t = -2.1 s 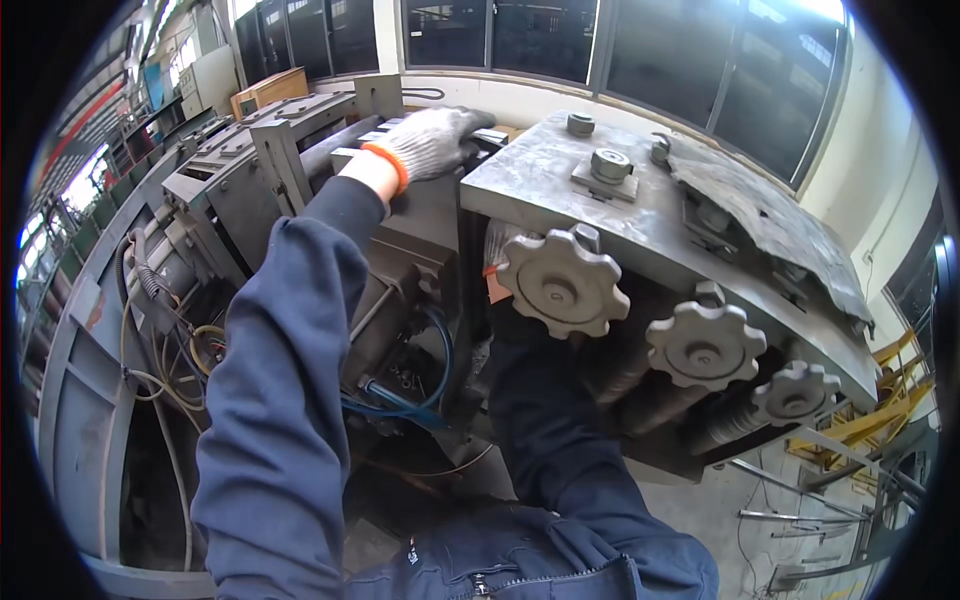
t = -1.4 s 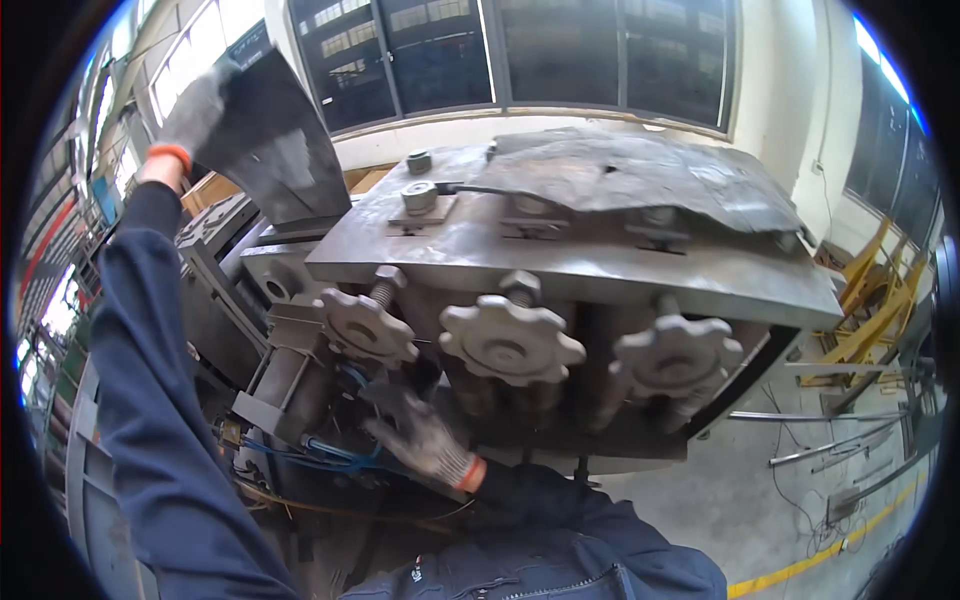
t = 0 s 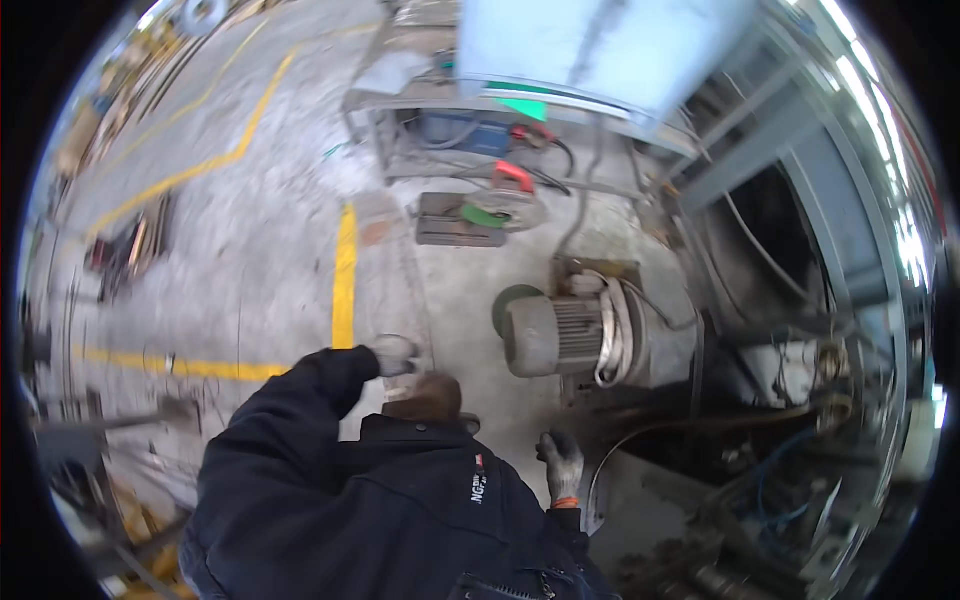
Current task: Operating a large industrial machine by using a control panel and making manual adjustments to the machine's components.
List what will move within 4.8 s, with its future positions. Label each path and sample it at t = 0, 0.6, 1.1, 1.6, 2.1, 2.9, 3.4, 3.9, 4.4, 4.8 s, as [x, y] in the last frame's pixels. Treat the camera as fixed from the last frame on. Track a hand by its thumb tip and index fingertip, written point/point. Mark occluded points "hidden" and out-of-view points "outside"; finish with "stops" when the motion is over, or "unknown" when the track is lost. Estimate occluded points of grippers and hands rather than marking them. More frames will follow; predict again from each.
left hand: [416, 369]/[413, 359] [257, 320]/[256, 309] [262, 142]/[266, 138] [285, 82]/[286, 81] outside outside outside outside outside unknown
right hand: [547, 438]/[552, 430] [401, 230]/[411, 236] outside outside outside outside outside outside stops

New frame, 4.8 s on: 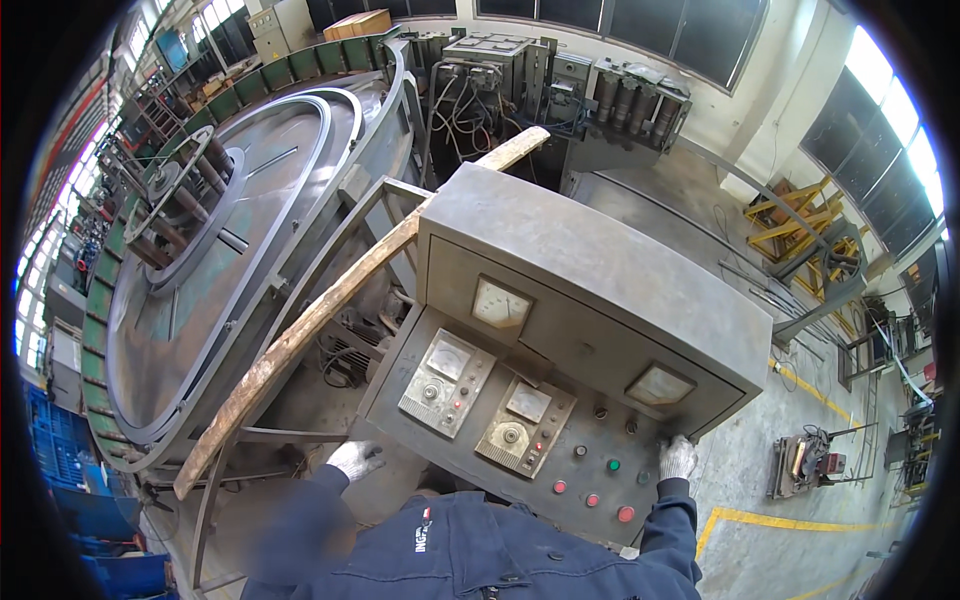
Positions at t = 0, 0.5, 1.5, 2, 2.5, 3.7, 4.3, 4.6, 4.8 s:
speed dial knob on yellowed controller: [510, 436] [510, 436] [510, 436] [510, 436] [522, 444] [527, 442] stops
right hand: [660, 442]/[672, 444] [667, 441]/[679, 445] [557, 430]/[562, 426] [551, 437]/[559, 434] [517, 451]/[530, 440] [523, 444]/[536, 433] stops

